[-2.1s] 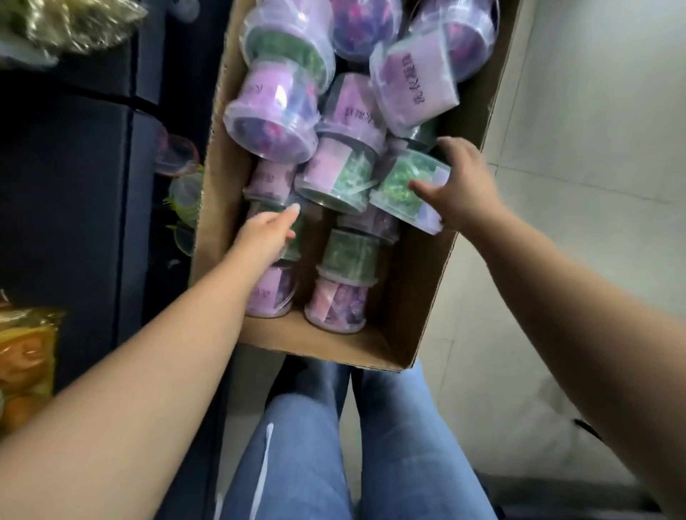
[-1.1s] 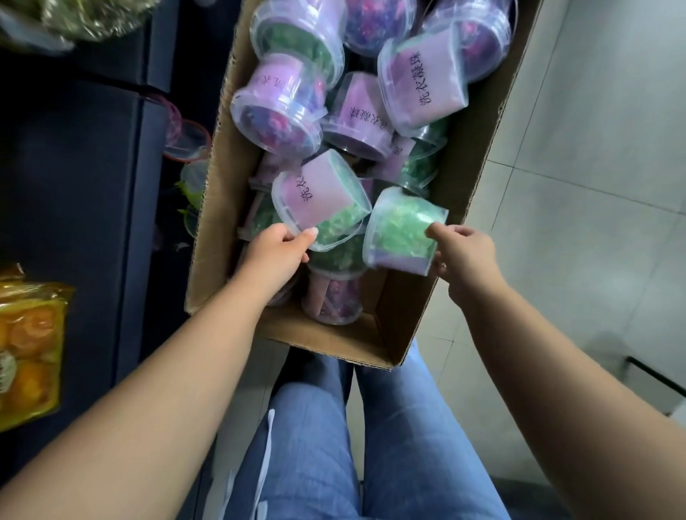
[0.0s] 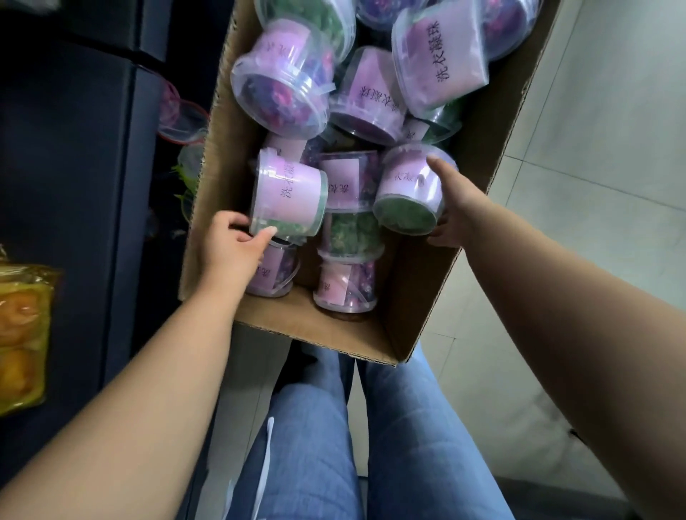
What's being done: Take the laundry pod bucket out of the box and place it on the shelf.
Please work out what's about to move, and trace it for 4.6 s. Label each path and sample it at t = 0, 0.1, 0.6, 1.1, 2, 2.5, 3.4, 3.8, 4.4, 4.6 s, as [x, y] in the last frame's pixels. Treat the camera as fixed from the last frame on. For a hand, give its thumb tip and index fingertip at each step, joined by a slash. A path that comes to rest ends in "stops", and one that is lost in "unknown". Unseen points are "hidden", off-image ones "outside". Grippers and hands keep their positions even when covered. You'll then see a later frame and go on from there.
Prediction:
green laundry pod bucket with pink label: [288, 196] [288, 197] [286, 195] [276, 209] hidden hidden hidden hidden hidden hidden
left hand: [272, 227]/[252, 226] [280, 231]/[281, 249] [299, 173]/[303, 203] [273, 189]/[268, 211] unknown
right hand: [418, 159]/[433, 191] [399, 168]/[431, 193] [384, 186]/[410, 206] [392, 186]/[440, 189] unknown

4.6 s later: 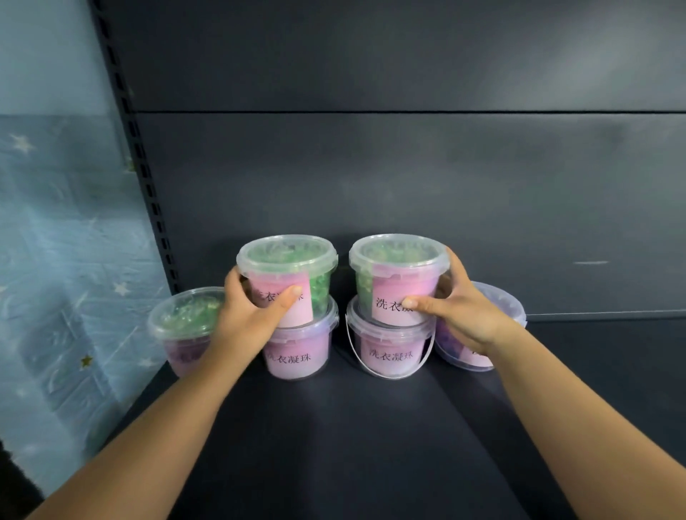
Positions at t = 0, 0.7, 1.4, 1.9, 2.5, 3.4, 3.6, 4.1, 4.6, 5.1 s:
green laundry pod bucket with pink label: [287, 279] [294, 276] [267, 267] stops
green laundry pod bucket with pink label: [398, 279] [392, 278] [364, 265] stops
left hand: [303, 287]/[253, 258] [325, 314]/[255, 266] [494, 385]/[527, 399] unknown
right hand: [402, 308]/[414, 246] [394, 306]/[405, 263] [626, 424]/[612, 399] unknown

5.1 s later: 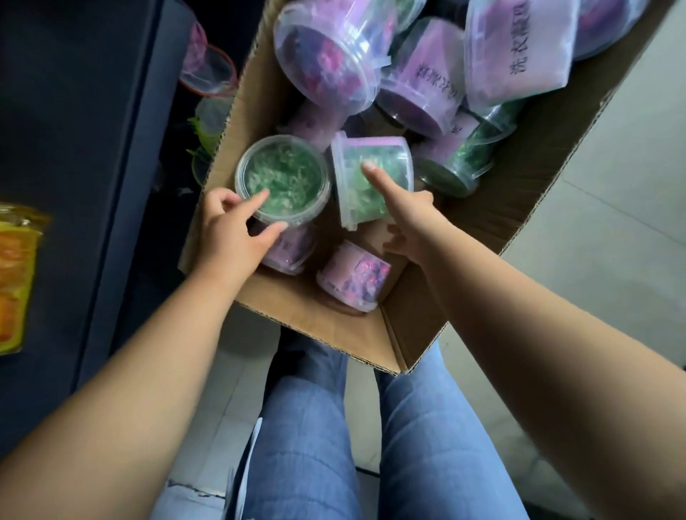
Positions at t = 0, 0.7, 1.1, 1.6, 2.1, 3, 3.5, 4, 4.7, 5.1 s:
green laundry pod bucket with pink label: [283, 180] [272, 192] [200, 184] hidden hidden hidden hidden hidden hidden hidden
green laundry pod bucket with pink label: [372, 179] [385, 177] [389, 196] hidden hidden hidden hidden hidden hidden hidden
left hand: [280, 221]/[261, 182] [283, 213]/[241, 174] [30, 191]/[162, 84] unknown
right hand: [358, 164]/[402, 194] [376, 183]/[380, 167] [434, 202]/[355, 166] unknown

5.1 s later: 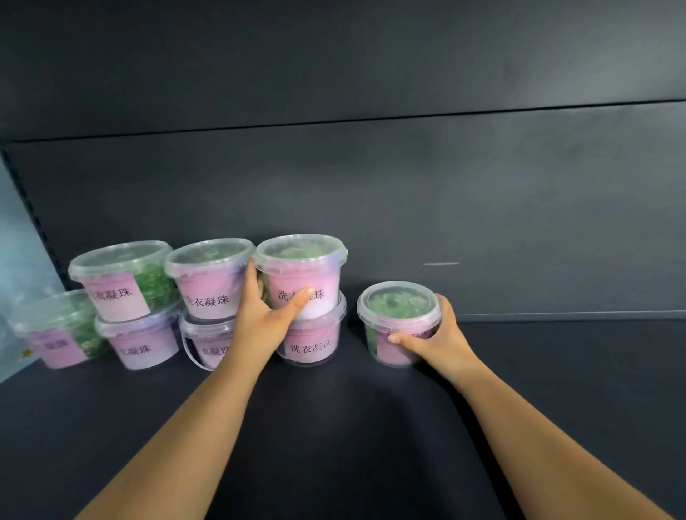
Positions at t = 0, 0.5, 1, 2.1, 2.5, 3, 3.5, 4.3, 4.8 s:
left hand: [311, 292]/[269, 245] [315, 288]/[260, 251] [314, 286]/[273, 259] unknown

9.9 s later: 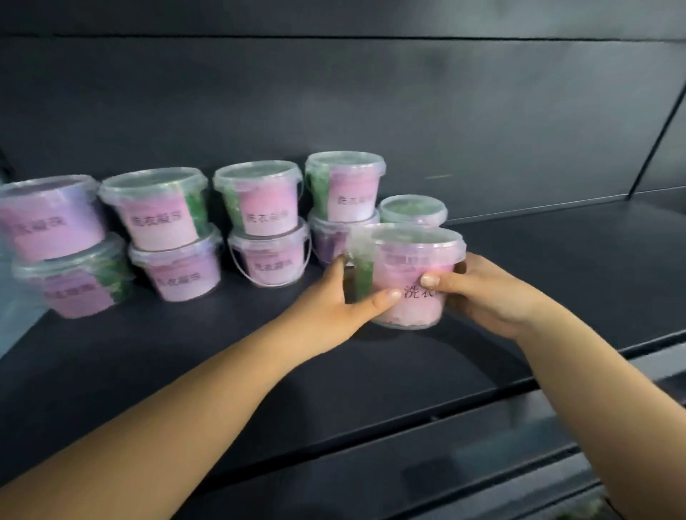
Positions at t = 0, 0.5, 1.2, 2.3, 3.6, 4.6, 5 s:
green laundry pod bucket with wide pink label: [405, 276] [517, 215] [511, 214] hidden hidden hidden hidden
left hand: [408, 290]/[365, 243] [531, 311]/[498, 302] [593, 322]/[576, 322] outside outside outside outside
right hand: [422, 288]/[396, 258] [508, 223]/[488, 206] [561, 252]/[555, 231] outside outside outside outside

